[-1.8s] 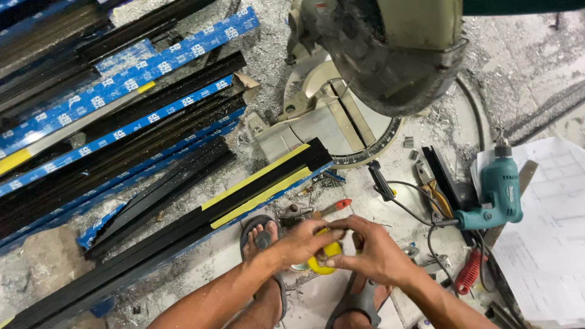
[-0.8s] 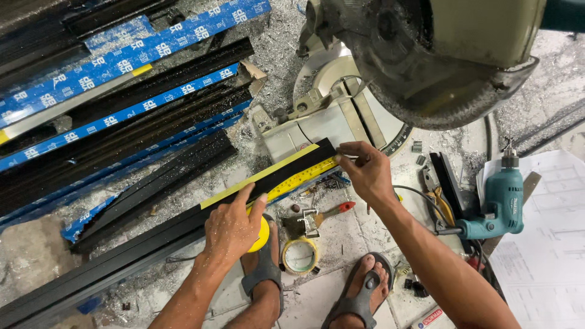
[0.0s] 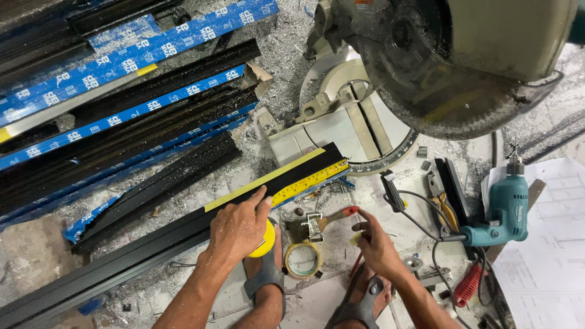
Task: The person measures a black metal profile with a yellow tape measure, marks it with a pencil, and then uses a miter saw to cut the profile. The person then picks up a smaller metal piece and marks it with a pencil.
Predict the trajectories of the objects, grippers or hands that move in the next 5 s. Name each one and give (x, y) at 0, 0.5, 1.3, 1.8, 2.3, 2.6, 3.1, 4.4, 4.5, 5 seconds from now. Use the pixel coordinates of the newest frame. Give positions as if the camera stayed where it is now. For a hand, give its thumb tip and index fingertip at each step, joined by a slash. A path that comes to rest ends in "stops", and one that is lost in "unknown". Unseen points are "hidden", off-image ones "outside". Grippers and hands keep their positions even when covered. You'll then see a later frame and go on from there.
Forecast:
red pencil: (357, 261) (358, 256) (356, 227) (391, 174) (364, 152) (365, 162) (377, 158) (374, 155) (373, 159) (366, 149)
right hand: (361, 239)/(360, 209) (367, 233)/(370, 216) (370, 233)/(366, 231) (367, 178)/(372, 176) (335, 164)/(328, 160) (350, 166)/(340, 156) (341, 176)/(339, 176) (342, 160)/(334, 162) (338, 160)/(333, 162) (332, 165)/(330, 160)

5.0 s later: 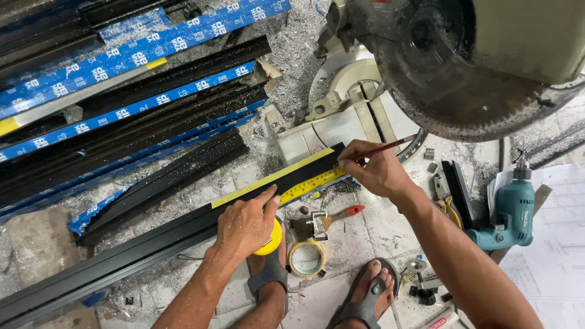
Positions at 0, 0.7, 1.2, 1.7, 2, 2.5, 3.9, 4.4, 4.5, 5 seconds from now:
yellow tape measure: (270, 237) (269, 237) (268, 237) (269, 237) (270, 237) (303, 262) (370, 255) stops
long black metal profile with yellow strips: (186, 234) (186, 234) (186, 234) (186, 234) (186, 234) (186, 234) (193, 198) (201, 197) (201, 195) (195, 196)
red pencil: (377, 150) (374, 153) (373, 155) (373, 156) (375, 157) (386, 269) (344, 214) stops
left hand: (275, 198)/(272, 191) (276, 198)/(273, 191) (275, 197)/(271, 190) (275, 196)/(273, 188) (276, 197)/(274, 190) (325, 231)/(319, 206) (292, 178)/(264, 140) (313, 170)/(276, 130) (311, 168)/(275, 129) (307, 168)/(275, 125)
right hand: (340, 165)/(339, 160) (340, 166)/(335, 164) (339, 166)/(333, 164) (341, 168)/(334, 166) (343, 168)/(338, 166) (355, 248)/(351, 229) (454, 226)/(463, 203) unknown

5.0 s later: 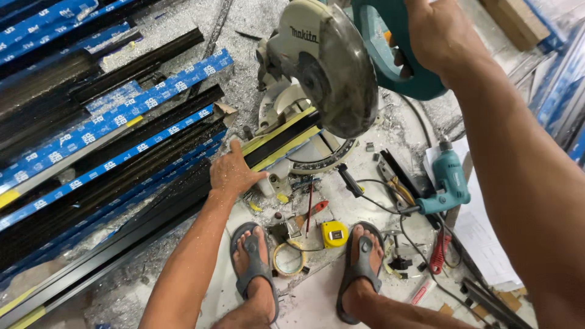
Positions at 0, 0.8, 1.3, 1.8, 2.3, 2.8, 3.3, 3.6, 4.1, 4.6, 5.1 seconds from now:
Makita miter saw: (327, 69) (327, 81) stops
right hand: outside/(410, 32) (415, 19)/(399, 76) (413, 22)/(397, 76) (414, 24)/(398, 82) (413, 29)/(396, 82) (414, 32)/(396, 85) (415, 33)/(396, 85) (415, 32)/(395, 85) (414, 31)/(395, 85) (415, 33)/(395, 86) (415, 36)/(396, 89)

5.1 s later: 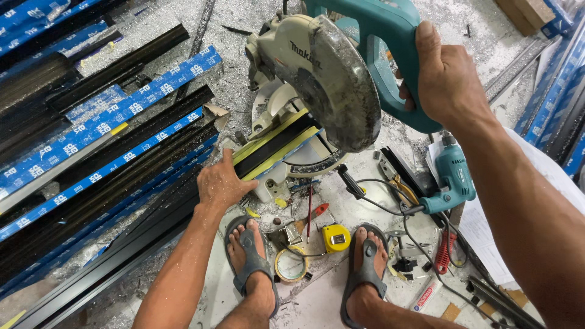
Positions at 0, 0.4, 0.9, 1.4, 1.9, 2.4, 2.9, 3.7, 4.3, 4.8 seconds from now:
left hand: (258, 182)/(227, 147) (258, 182)/(228, 147) (259, 183)/(227, 146) (259, 182)/(227, 146) (259, 182)/(227, 146) (259, 182)/(227, 145) (259, 182)/(228, 146) (258, 183)/(227, 147) (250, 187)/(225, 158) (249, 189)/(227, 159)
right hand: (425, 30)/(402, 88) (426, 32)/(400, 95) (426, 37)/(399, 97) (427, 43)/(399, 99) (427, 49)/(396, 96) (426, 49)/(398, 103) (426, 51)/(396, 97) (424, 17)/(402, 81) (423, 17)/(400, 79) (425, 24)/(400, 84)

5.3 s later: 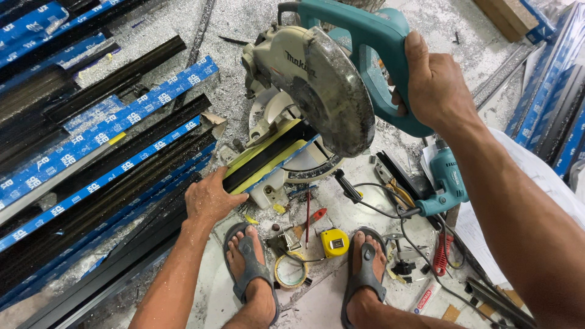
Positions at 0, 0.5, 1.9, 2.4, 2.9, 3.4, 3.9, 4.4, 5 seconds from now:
long black metal profile with yellow strips: (168, 231) (168, 231) (168, 232) (169, 232) (170, 233) (207, 221) (233, 221) (229, 225) (238, 231)
Makita miter saw: (320, 91) (320, 93) (320, 96) (320, 97) (322, 75) (322, 70) (322, 59) stops
yellow-handled pliers: (393, 188) (393, 188) (393, 188) (393, 188) (393, 188) (393, 188) (394, 173) (388, 181) (390, 195)
left hand: (247, 195)/(224, 166) (248, 194)/(224, 165) (247, 195)/(224, 165) (247, 195)/(223, 165) (248, 195)/(225, 166) (248, 216)/(225, 186) (253, 230)/(230, 199) (257, 220)/(231, 199) (269, 249)/(241, 219)
right hand: (412, 38)/(392, 94) (414, 46)/(394, 105) (414, 59)/(388, 102) (413, 61)/(392, 109) outside (405, 33)/(414, 9) (398, 168)/(388, 164) (390, 198)/(396, 193) (389, 215)/(384, 206)

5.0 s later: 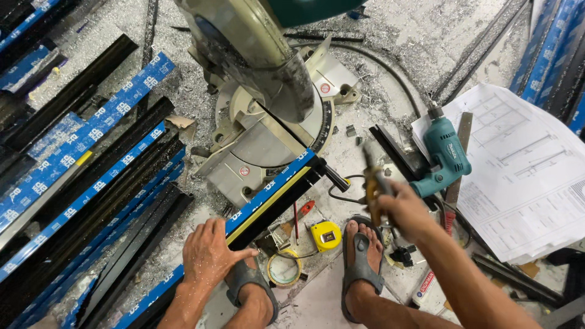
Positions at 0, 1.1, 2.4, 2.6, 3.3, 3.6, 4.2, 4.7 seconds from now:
yellow-handled pliers: (374, 185) (347, 202) (343, 195) (343, 191) (344, 192) (341, 188) (350, 196) (330, 199)
left hand: (256, 253)/(223, 226) (242, 244)/(228, 236) (252, 241)/(231, 234) (251, 242)/(231, 233) (253, 241)/(234, 231) (253, 241)/(238, 224) (240, 240)/(225, 220) (245, 242)/(229, 223)
right hand: (373, 208)/(368, 198) (353, 227)/(356, 222) (348, 218)/(346, 213) (350, 219)/(350, 213) (352, 219)/(354, 218) (339, 211)/(339, 201) (352, 216)/(351, 207) (332, 225)/(334, 214)

